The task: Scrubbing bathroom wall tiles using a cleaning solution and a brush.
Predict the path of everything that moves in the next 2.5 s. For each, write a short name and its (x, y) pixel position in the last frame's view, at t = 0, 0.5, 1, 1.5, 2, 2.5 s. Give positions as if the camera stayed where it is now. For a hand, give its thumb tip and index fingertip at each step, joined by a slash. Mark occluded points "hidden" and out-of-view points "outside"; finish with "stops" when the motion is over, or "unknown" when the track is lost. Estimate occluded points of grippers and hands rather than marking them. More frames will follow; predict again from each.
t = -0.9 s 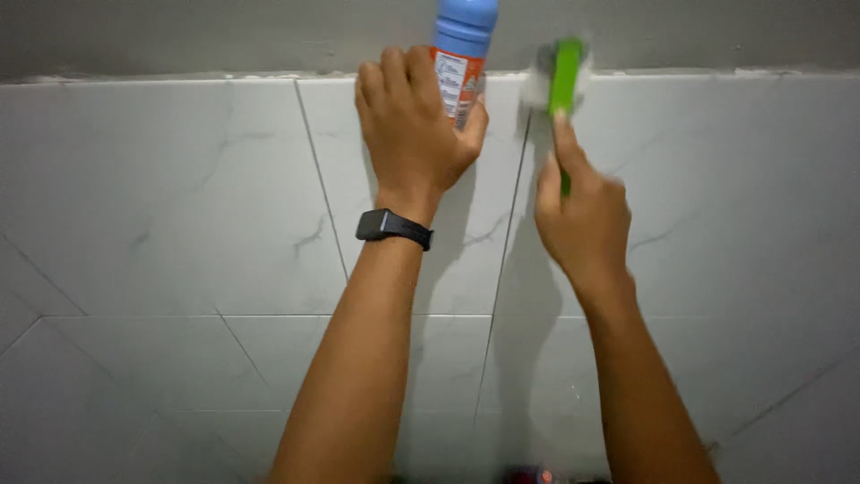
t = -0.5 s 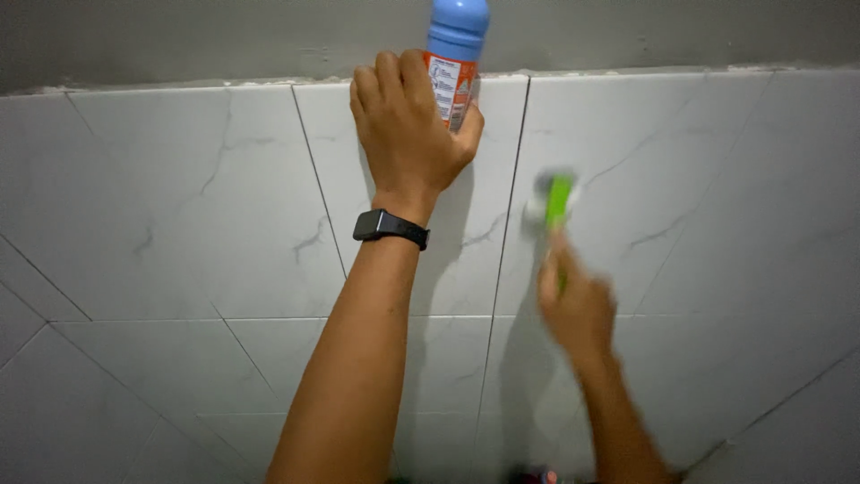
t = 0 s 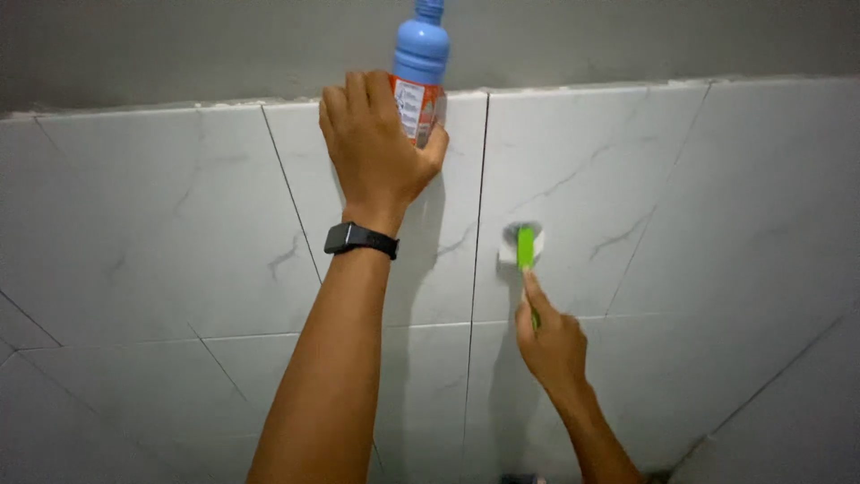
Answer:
green scrub brush: (525, 258) (589, 132) (618, 101) (588, 244) (614, 238) (699, 116)
blue cleaning solution bottle: (419, 73) (417, 75) (409, 71) (406, 80) stops
right hand: (527, 301)/(533, 266) (580, 206)/(590, 163) (605, 176)/(615, 132) (583, 288)/(592, 258) (606, 282)/(621, 248) (679, 182)/(689, 148)

